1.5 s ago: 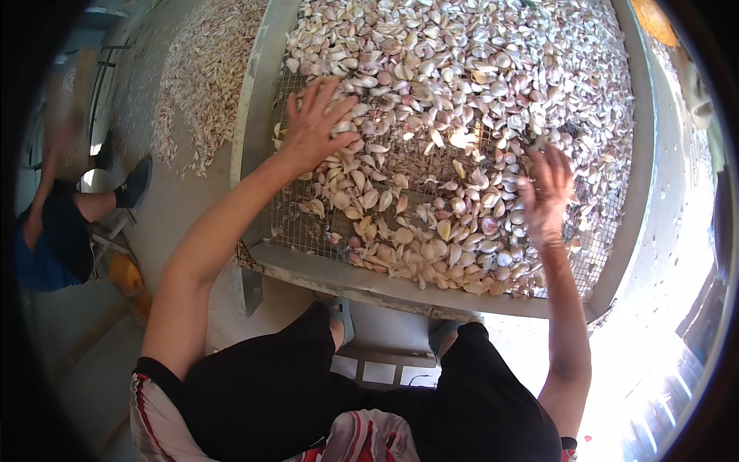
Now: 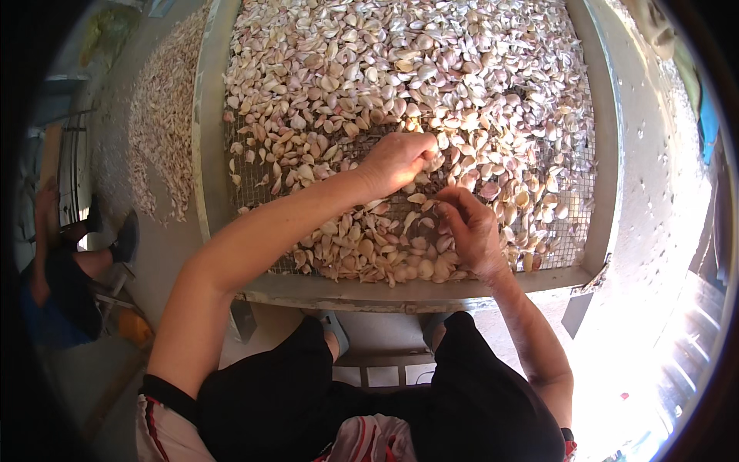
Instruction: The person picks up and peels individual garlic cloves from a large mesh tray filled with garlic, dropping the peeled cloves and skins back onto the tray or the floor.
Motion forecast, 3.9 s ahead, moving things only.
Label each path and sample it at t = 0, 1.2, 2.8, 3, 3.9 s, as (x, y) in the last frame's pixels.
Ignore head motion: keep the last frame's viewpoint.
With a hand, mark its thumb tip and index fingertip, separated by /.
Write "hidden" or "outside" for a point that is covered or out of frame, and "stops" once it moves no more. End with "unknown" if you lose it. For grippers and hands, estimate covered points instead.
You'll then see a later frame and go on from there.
large round garlic clove: hidden (431, 182) (369, 203) (376, 206) (414, 221)
left hand: (422, 165)/(429, 152) (425, 202)/(440, 164) (383, 204)/(384, 203) (369, 201)/(375, 205) (411, 222)/(426, 207)
right hand: (445, 208)/(440, 198) (439, 202)/(433, 176) (416, 245)/(417, 228) (506, 218)/(508, 206) (414, 238)/(405, 250)

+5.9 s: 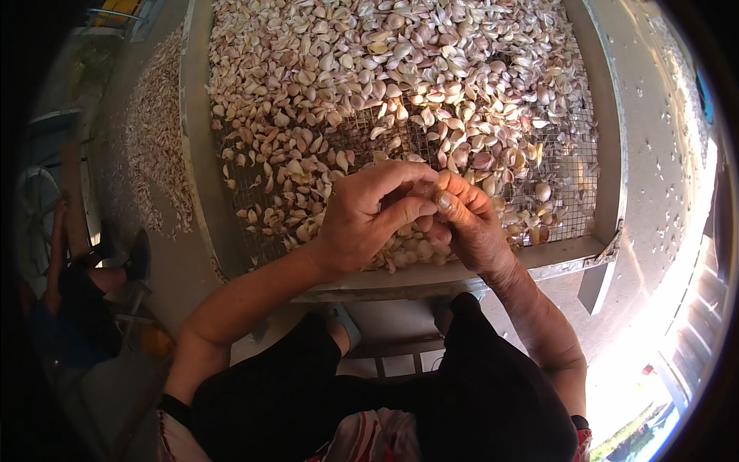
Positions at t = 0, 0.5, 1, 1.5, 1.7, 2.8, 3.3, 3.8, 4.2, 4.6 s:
large round garlic clove: hidden (426, 215) (409, 195) (409, 190) (407, 194) (441, 198) (383, 222) (385, 222) (412, 163) (412, 163)
left hand: (431, 211)/(435, 181) (420, 223)/(419, 196) (404, 201)/(406, 184) (396, 194)/(401, 177) (406, 204)/(409, 196) (423, 220)/(437, 190) (371, 237)/(375, 213) (368, 242)/(363, 223) (298, 203)/(280, 174) (366, 252)/(365, 207)
right hand: (445, 193)/(429, 200) (442, 200)/(429, 204) (428, 196)/(413, 195) (420, 202)/(415, 197) (420, 207)/(418, 202) (458, 206)/(436, 183) (590, 149)/(582, 140) (456, 208)/(439, 179) (448, 179)/(449, 140) (391, 243)/(374, 196)

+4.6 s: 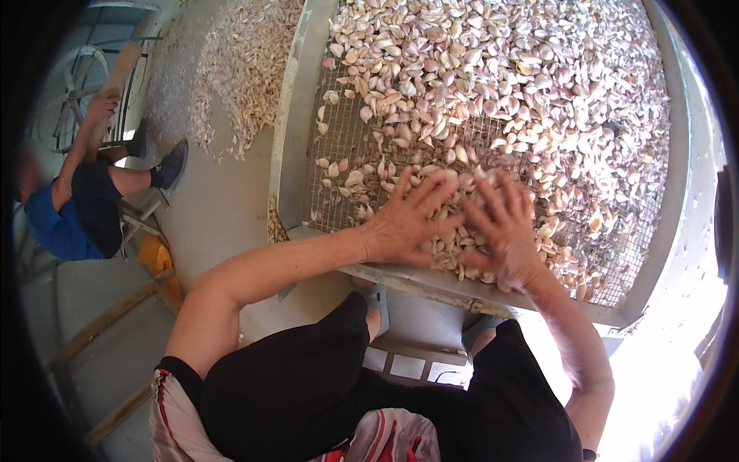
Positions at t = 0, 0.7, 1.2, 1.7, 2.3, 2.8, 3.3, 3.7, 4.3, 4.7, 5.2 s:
cream garlic clove: hidden hidden (573, 196) (548, 224) hidden hidden hidden hidden hidden hidden hidden
white papery garlic clove: hidden hidden hidden hidden hidden hidden hidden (445, 121) (461, 193) (457, 232) (461, 207)
left hand: (436, 250)/(456, 207) (443, 197)/(458, 189) (472, 210)/(494, 197) (506, 216)/(512, 212) (472, 184)/(473, 168) (457, 110)/(449, 66) (415, 104)/(420, 88) (440, 127)/(443, 114) (455, 202)/(462, 183) (456, 238)/(467, 226) (453, 190)/(453, 189)
right hand: (465, 251)/(470, 201) (604, 223)/(611, 203) (566, 216)/(567, 207) (559, 223)/(548, 213) (520, 228)/(519, 216) (476, 116)/(472, 77) (524, 200)/(519, 161) (485, 173)/(479, 160) (467, 211)/(464, 189) (464, 240)/(465, 218) (475, 227)/(474, 205)

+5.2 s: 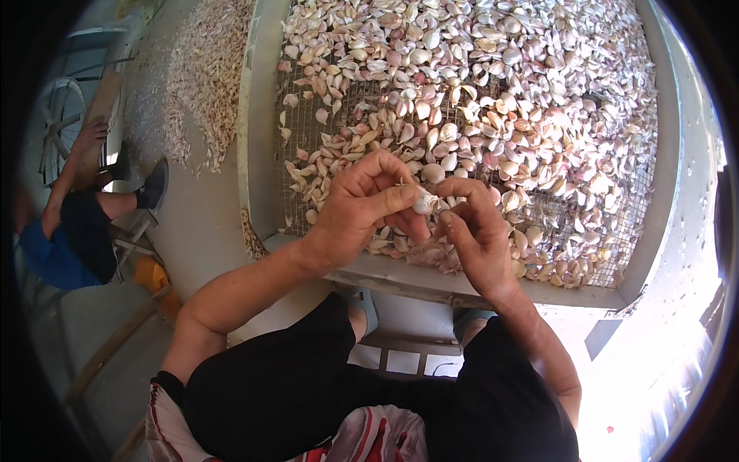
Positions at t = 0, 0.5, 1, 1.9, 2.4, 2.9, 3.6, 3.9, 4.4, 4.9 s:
white papery garlic clove: (425, 202) (427, 207) (420, 205) (408, 202) (411, 206) (425, 219) (411, 198) (414, 235) hidden hidden
left hand: (411, 187)/(412, 186) (420, 212)/(438, 191) (424, 241)/(440, 222) (408, 211)/(415, 195) (410, 217)/(423, 193) (425, 241)/(418, 219) (401, 225)/(407, 198) (409, 247)/(412, 233) (420, 123)/(429, 116) (403, 97)/(406, 91)
right hand: (445, 221)/(441, 197) (435, 221)/(430, 195) (438, 240)/(431, 219) (421, 221)/(420, 203) (429, 219)/(426, 207) (430, 225)/(447, 241) (435, 203)/(427, 222) (427, 227)/(425, 236) (441, 240)/(444, 250) (445, 243)/(439, 243)

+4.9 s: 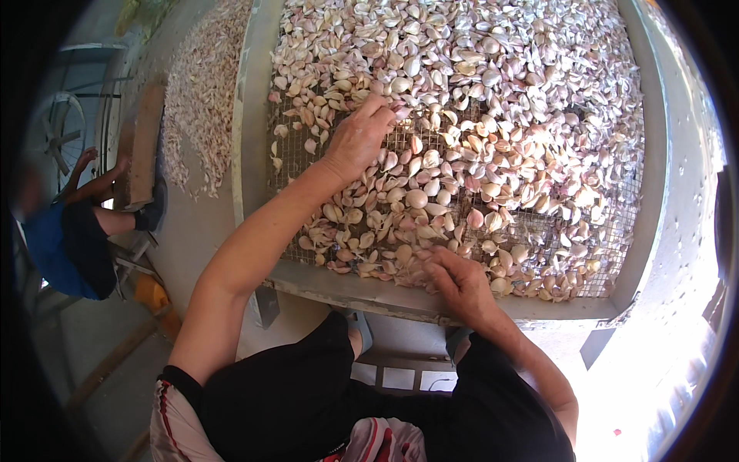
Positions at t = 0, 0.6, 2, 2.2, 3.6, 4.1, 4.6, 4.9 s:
plump white garlic clove: hidden hidden (453, 232) (454, 237) (483, 222) (451, 225) hidden hidden
left hand: (389, 125)/(392, 119) (430, 165)/(433, 153) (444, 239)/(450, 214) (439, 252)/(450, 216) (466, 224)/(476, 207) (442, 232)/(457, 208) (412, 216)/(429, 182) (425, 203)/(431, 187)
right hand: (433, 265)/(427, 266) (436, 259)/(435, 261) (447, 251)/(456, 220) (458, 246)/(458, 227) (493, 215)/(483, 213) (477, 224)/(481, 198) (453, 249)/(452, 211) (481, 291)/(490, 283)

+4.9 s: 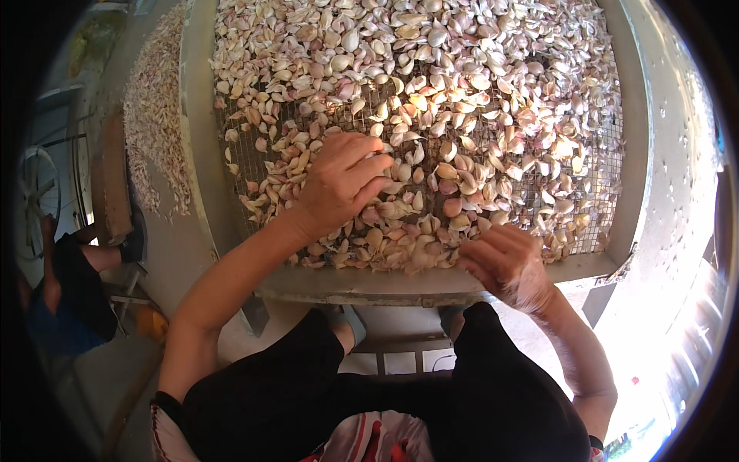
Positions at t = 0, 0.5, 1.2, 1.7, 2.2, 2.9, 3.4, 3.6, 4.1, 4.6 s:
small slender pink garlic clove: hidden hidden (423, 173) (425, 173) (413, 189) (398, 203) (404, 206) (403, 206) (404, 227) hidden
tan garlic clove: hidden hidden hidden (444, 190) (424, 201) (420, 215) hidden hidden hidden hidden
left hand: (385, 182)/(387, 164) (423, 171)/(454, 164) (417, 172)/(426, 164) (415, 166)/(419, 169) (399, 180)/(408, 192) (385, 177)/(395, 198) (398, 208)/(398, 206) (399, 213)/(395, 204) (401, 234)/(397, 221) (378, 314)/(382, 303)
right hand: (462, 264)/(471, 255) (472, 243)/(479, 233) (485, 183)/(480, 170) (449, 199)/(446, 180) (430, 205)/(424, 180) (413, 213)/(406, 198) (416, 209)/(415, 199) (412, 212)/(406, 199) (406, 232)/(404, 226) (410, 309)/(401, 305)

